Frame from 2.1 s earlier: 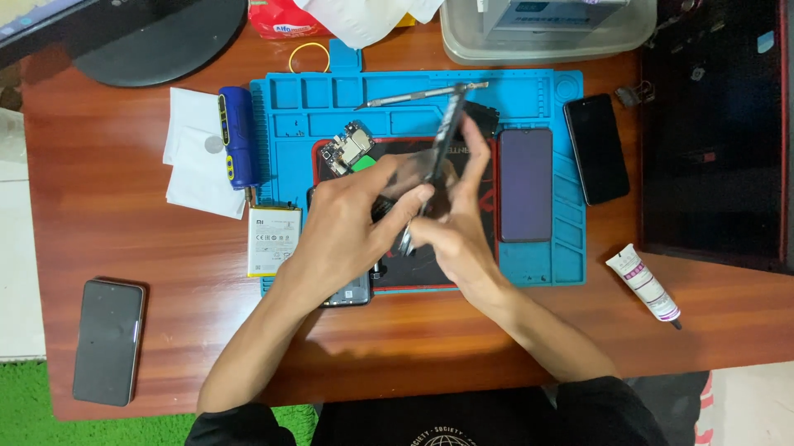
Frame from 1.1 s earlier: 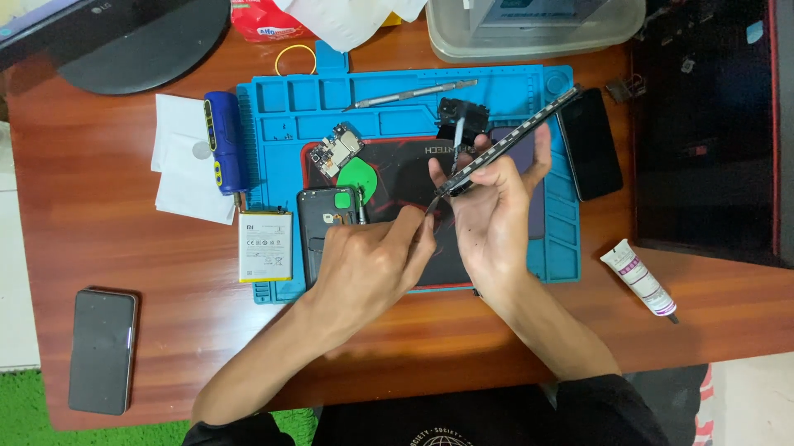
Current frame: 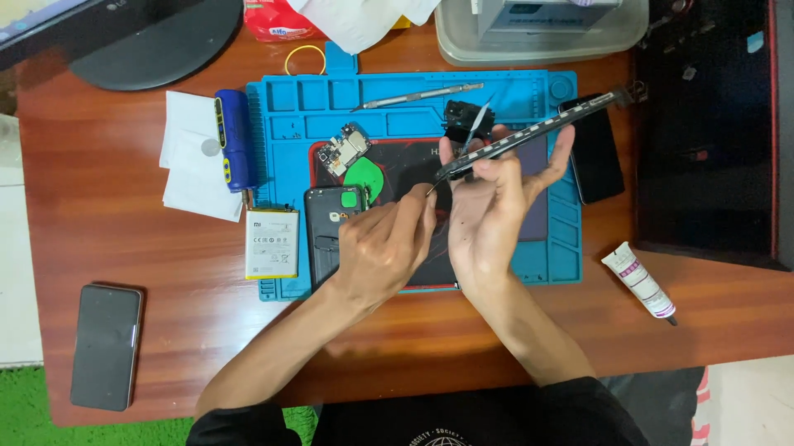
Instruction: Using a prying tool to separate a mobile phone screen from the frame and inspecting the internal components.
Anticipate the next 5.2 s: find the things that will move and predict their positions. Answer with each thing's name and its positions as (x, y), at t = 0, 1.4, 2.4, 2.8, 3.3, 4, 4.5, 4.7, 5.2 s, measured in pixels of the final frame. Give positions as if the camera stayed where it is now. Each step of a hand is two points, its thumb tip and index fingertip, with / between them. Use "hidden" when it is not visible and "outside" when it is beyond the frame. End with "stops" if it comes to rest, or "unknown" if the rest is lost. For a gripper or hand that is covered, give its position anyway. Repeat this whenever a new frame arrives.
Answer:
phone mid-frame with grey plate: (527, 134) (509, 138) (513, 144) (513, 135) (510, 105) (422, 119) (353, 143) (340, 141) (361, 138)
phone screen panel with flex cable: (530, 139) (512, 143) (517, 149) (517, 140) (515, 111) (444, 124) (387, 144) (376, 149) (392, 147)
thin flat metal prying tool: (432, 190) hidden hidden hidden hidden hidden hidden hidden (337, 184)
left hand: (433, 199)/(428, 197) (429, 200)/(426, 188) (434, 209)/(424, 197) (414, 198)/(420, 198) (409, 196)/(404, 206) (383, 192)/(377, 199) (345, 170)/(344, 177) (331, 164)/(333, 174) (362, 172)/(337, 167)
right hand: (484, 158)/(572, 129) (477, 167)/(547, 121) (468, 155)/(548, 121) (464, 152)/(549, 116) (442, 142)/(575, 73) (399, 198)/(485, 77) (376, 221)/(410, 86) (385, 230)/(396, 96) (397, 216)/(400, 100)

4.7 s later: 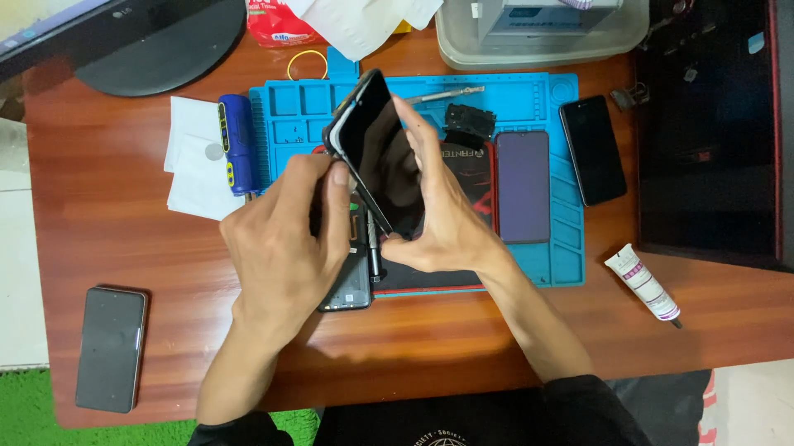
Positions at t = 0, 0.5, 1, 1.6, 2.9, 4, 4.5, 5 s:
phone mid-frame with grey plate: (341, 146) (362, 142) (386, 170) (389, 171) (414, 158) (409, 189) (405, 194) (394, 200)
phone screen panel with flex cable: (377, 154) (393, 151) (403, 170) (412, 170) (429, 155) (439, 182) (449, 183) (451, 185)
thin flat metal prying tool: hidden (338, 189) (376, 209) (376, 212) (338, 149) (308, 183) stops
left hand: (332, 169)/(335, 179) (363, 177)/(338, 172) (401, 203)/(378, 158) (400, 207)/(380, 161) (314, 135)/(327, 128) (428, 189)/(405, 95) (417, 198)/(403, 109) (394, 205)/(387, 118)
right hand: (387, 234)/(396, 101) (399, 220)/(400, 105) (397, 219)/(388, 124) (412, 223)/(386, 148) (416, 177)/(411, 130) (438, 197)/(421, 167) (441, 169)/(416, 158) (443, 172)/(422, 166)

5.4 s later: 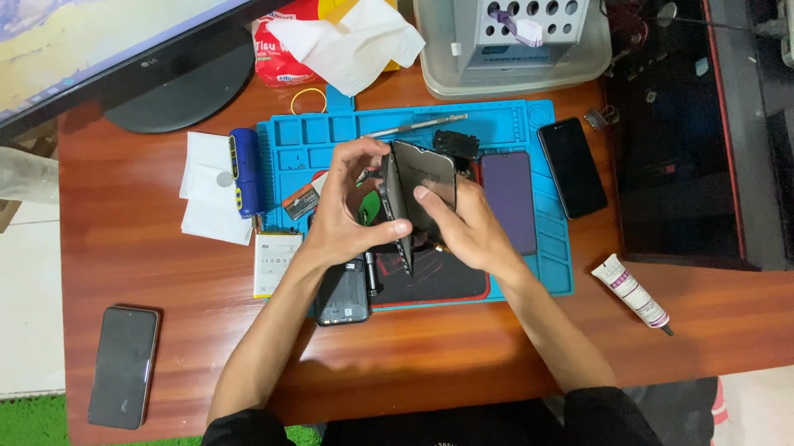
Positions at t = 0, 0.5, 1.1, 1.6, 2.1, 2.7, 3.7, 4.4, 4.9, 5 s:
phone mid-frame with grey plate: (397, 208) (393, 213) (394, 212) (394, 213) (395, 212) (398, 210) (398, 218) (399, 224) stops
phone screen panel with flex cable: (428, 192) (416, 192) (408, 194) (409, 193) (409, 193) (411, 190) (413, 196) (416, 205) (422, 207) (424, 207)
left hand: (411, 228)/(379, 149) (414, 230)/(375, 157) (413, 225)/(367, 162) (415, 225)/(369, 163) (416, 226)/(370, 163) (425, 230)/(382, 157) (418, 232)/(373, 162) (426, 233)/(378, 167) stops
right hand: (409, 182)/(407, 207) (410, 190)/(400, 206) (408, 206)/(399, 214) (407, 198)/(390, 203) (407, 198)/(389, 198) (410, 198)/(391, 190) (408, 202)/(386, 189) (411, 214)/(380, 192) (406, 211)/(378, 190) (404, 206)/(384, 177)

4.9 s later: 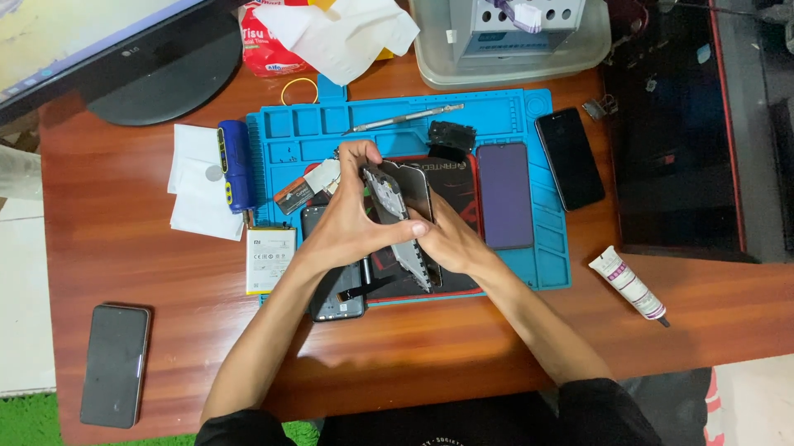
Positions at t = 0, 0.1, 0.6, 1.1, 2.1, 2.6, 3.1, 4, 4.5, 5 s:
phone mid-frame with grey plate: (397, 223) (399, 221) (398, 209) (397, 207) (368, 184) (323, 173) (316, 169) (327, 173) (313, 169) (347, 185)
phone screen panel with flex cable: (417, 202) (419, 201) (430, 197) (458, 185) (525, 158) (539, 151) (459, 181) (412, 212) (405, 215) (384, 184)
left hand: (423, 228)/(376, 160) (422, 228)/(377, 159) (420, 224)/(393, 147) (407, 218)/(386, 124) (359, 202)/(327, 100) (289, 175)/(268, 76) (273, 118)/(338, 115) (305, 107)/(348, 117) (286, 104)/(334, 105) (331, 112)/(365, 124)
right hand: (401, 206)/(372, 185) (399, 201)/(378, 171) (397, 204)/(401, 163) (430, 173)/(429, 140) (563, 112)/(522, 105) (588, 114)/(537, 100) (463, 126)/(429, 137) (418, 197)/(426, 172) (419, 195)/(425, 191) (421, 182)/(420, 189)

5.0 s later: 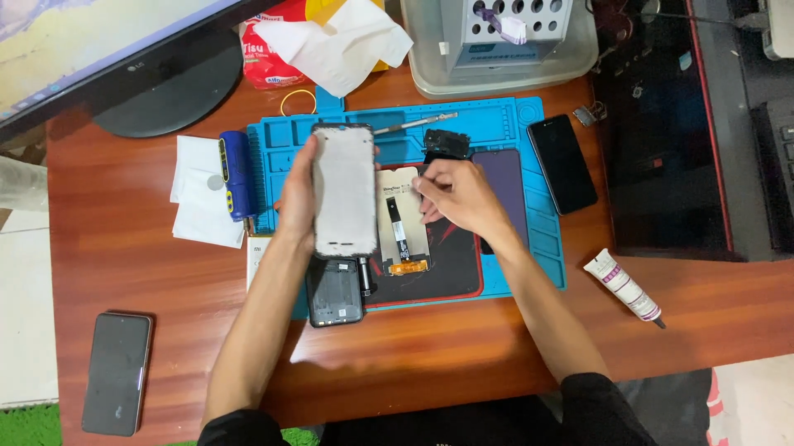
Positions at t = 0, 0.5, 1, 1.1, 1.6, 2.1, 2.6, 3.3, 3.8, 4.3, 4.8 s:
phone mid-frame with grey plate: (344, 191) (394, 211) (411, 215) (411, 216) (437, 146) (424, 153) (429, 137) (414, 159) (406, 208) (410, 224) (410, 220)
left hand: (328, 121)/(361, 132) (377, 155)/(382, 162) (394, 219)/(398, 188) (390, 220)/(395, 190) (462, 272)/(472, 250) (476, 283)/(479, 277) (353, 176)/(354, 174) (351, 156)/(366, 147) (390, 222)/(382, 187) (382, 216)/(386, 156) (327, 205)/(333, 163)
right hand: (416, 187)/(416, 195) (414, 226)/(407, 201) (438, 225)/(413, 200) (435, 223)/(411, 201) (463, 168)/(450, 138) (450, 172)/(437, 145) (442, 152)/(439, 124) (429, 171)/(420, 140) (423, 225)/(407, 192) (432, 238)/(406, 167) (433, 232)/(407, 170)

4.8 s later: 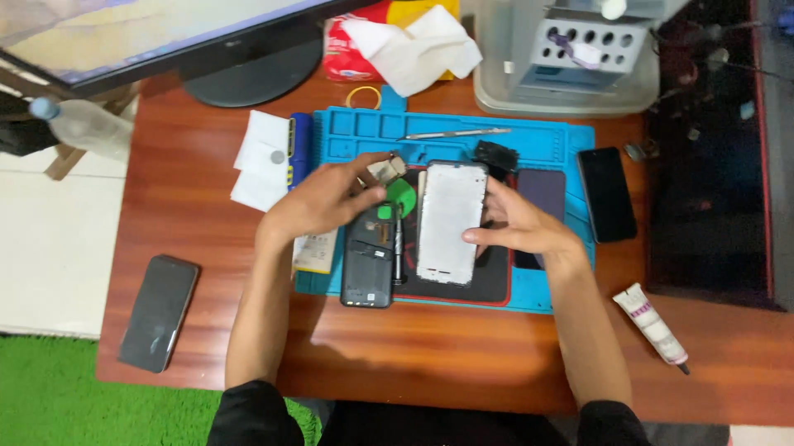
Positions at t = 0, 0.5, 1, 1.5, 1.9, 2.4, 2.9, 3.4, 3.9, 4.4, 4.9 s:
phone mid-frame with grey plate: (450, 223) (456, 223) (446, 226) (448, 225) (446, 222) (452, 212) (464, 208) (470, 185) (490, 179) (497, 180) (499, 182)
blue electric glue remover tool: (299, 151) (299, 151) (294, 153) (290, 152) (282, 140) (322, 159) (342, 128) (381, 165) (384, 167) (379, 170) (376, 189)
left hand: (380, 195)/(391, 158) (295, 168)/(278, 149) (311, 159)/(284, 148) (303, 154)/(280, 137) (296, 132)/(286, 119) (302, 121)/(310, 130) (306, 118)/(328, 121) (352, 157)/(393, 159) (398, 177)/(396, 179) (376, 174)/(375, 186) (385, 202)/(379, 194)
right hand: (471, 238)/(455, 177) (471, 238)/(457, 185) (464, 241)/(446, 187) (464, 239)/(448, 185) (461, 232)/(448, 174) (469, 211)/(456, 164) (483, 209)/(466, 166) (496, 169)/(479, 146) (529, 154)/(458, 153) (551, 154)/(466, 154) (550, 157)/(468, 152)

